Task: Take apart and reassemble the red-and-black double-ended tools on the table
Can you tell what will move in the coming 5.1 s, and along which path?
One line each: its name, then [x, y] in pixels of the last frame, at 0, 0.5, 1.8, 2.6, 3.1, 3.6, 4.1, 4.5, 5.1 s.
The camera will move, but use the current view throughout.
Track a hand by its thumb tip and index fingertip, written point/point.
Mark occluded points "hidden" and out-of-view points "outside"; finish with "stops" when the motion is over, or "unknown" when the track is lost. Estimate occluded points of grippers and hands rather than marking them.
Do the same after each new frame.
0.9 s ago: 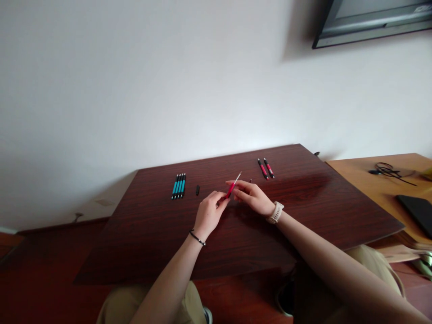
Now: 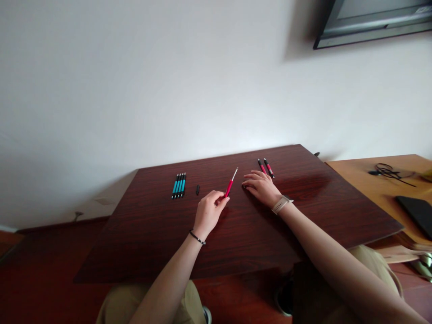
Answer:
right hand: [248, 187]/[242, 186] [245, 190]/[244, 189] [243, 191]/[244, 189] [242, 191]/[239, 190] [241, 191]/[240, 194] [249, 176]/[248, 173] [253, 172]/[253, 172] [249, 175]/[249, 175] [249, 176]/[249, 175]

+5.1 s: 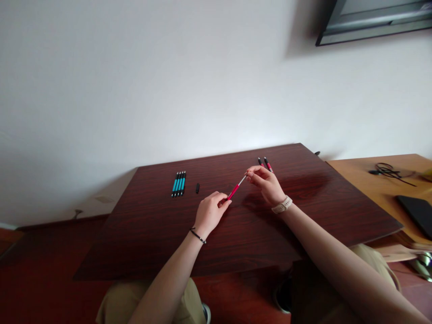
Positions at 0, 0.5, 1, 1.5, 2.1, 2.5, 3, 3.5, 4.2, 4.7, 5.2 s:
red pen barrel with refill: [235, 189] [234, 190] [234, 191] [234, 191] [245, 178] [242, 181] [239, 187] [240, 190] [240, 193] stops
black pen grip section: [198, 188] [198, 188] [198, 188] [198, 188] [198, 189] [199, 190] [199, 190] [217, 190] [222, 190] [228, 195] [223, 192]
left hand: [229, 202]/[229, 202] [229, 202]/[229, 202] [230, 202]/[230, 203] [231, 202]/[231, 203] [207, 193]/[207, 185] [202, 194]/[208, 190] [197, 192]/[202, 189] [217, 191]/[219, 189] [222, 193]/[225, 190] [226, 197]/[231, 194] [222, 194]/[226, 191]
right hand: [249, 174]/[249, 173] [244, 180]/[245, 170] [242, 183]/[243, 182] [235, 193]/[232, 190] [246, 179]/[240, 181] [243, 182]/[240, 187] [239, 188]/[240, 195] [237, 190]/[239, 197] [236, 193]/[239, 200] [234, 197]/[235, 202] [235, 195]/[235, 200]

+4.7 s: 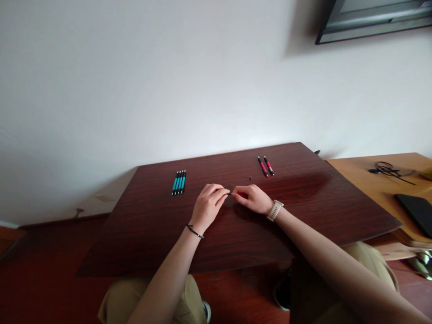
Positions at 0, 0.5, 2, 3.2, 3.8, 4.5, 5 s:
left hand: [225, 196]/[230, 193] [222, 192]/[226, 190] [218, 191]/[222, 189] [221, 193]/[226, 191] stops
right hand: [234, 196]/[235, 200] [235, 193]/[235, 198] [236, 193]/[237, 199] [235, 195]/[236, 200] [234, 195]/[234, 199] [235, 195]/[227, 193] [235, 193]/[228, 191]

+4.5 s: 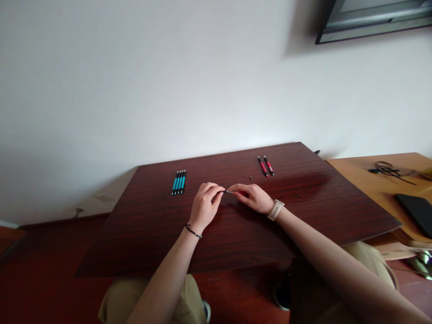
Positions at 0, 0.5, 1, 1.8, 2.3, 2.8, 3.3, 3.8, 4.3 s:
red pen barrel with refill: [240, 193] [239, 192] [239, 193] [236, 192] [235, 191] [230, 185] stops
black pen grip section: [223, 191] [222, 190] [224, 191] [224, 191] [222, 191] [217, 187] [212, 184] stops
left hand: [221, 193]/[226, 191] [221, 192]/[225, 191] [222, 193]/[227, 192] [224, 194]/[228, 192] [225, 193]/[226, 192] [217, 188]/[218, 186] [213, 186]/[213, 184] [214, 186]/[214, 184] [216, 187]/[216, 185]
right hand: [235, 195]/[227, 193] [235, 193]/[228, 191] [234, 194]/[229, 193] [235, 194]/[235, 190] [234, 193]/[235, 187] [238, 185]/[239, 177] [240, 184]/[241, 177] [242, 179]/[246, 174] [243, 178]/[243, 175]

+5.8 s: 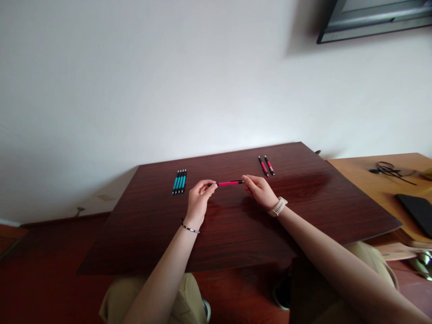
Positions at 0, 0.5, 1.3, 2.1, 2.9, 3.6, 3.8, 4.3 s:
red pen barrel with refill: [228, 183] [228, 184] [229, 184] [203, 194] [212, 186] [224, 170] [227, 173] [225, 174]
black pen grip section: [215, 184] [215, 184] [216, 185] [198, 179] [213, 180] [228, 165] [230, 169] [230, 169]
small silver pen tip: [251, 178] [251, 178] [251, 178] [251, 178] [242, 169] [234, 162] stops
left hand: [217, 186]/[214, 184] [217, 186]/[215, 184] [218, 187]/[216, 184] [200, 178]/[203, 183] [214, 184]/[221, 183] [224, 173]/[228, 174] [225, 174]/[229, 176] [223, 177]/[227, 179]
right hand: [244, 177]/[250, 191] [244, 178]/[249, 190] [243, 178]/[250, 189] [256, 171]/[251, 174] [246, 180]/[241, 179] [237, 163]/[240, 159] stops

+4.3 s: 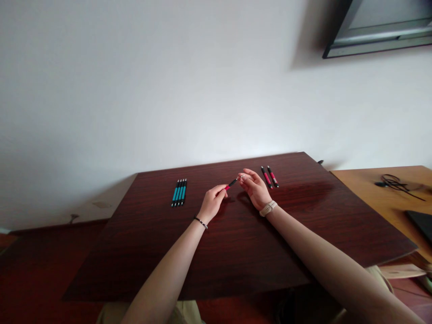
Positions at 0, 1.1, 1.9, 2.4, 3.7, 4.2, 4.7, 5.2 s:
black pen grip section: [233, 182] [233, 182] [232, 181] [232, 181] [235, 181] [239, 177] stops
left hand: [226, 190]/[230, 192] [226, 189]/[227, 186] [224, 188]/[226, 186] [224, 188]/[227, 186] [225, 189]/[226, 186] [219, 183]/[221, 185] [217, 183]/[218, 186] [218, 184]/[217, 185]
right hand: [243, 178]/[246, 172] [241, 181]/[241, 175] [242, 183]/[241, 174] [241, 182]/[241, 175] [240, 179]/[240, 180] [246, 176]/[245, 176] stops

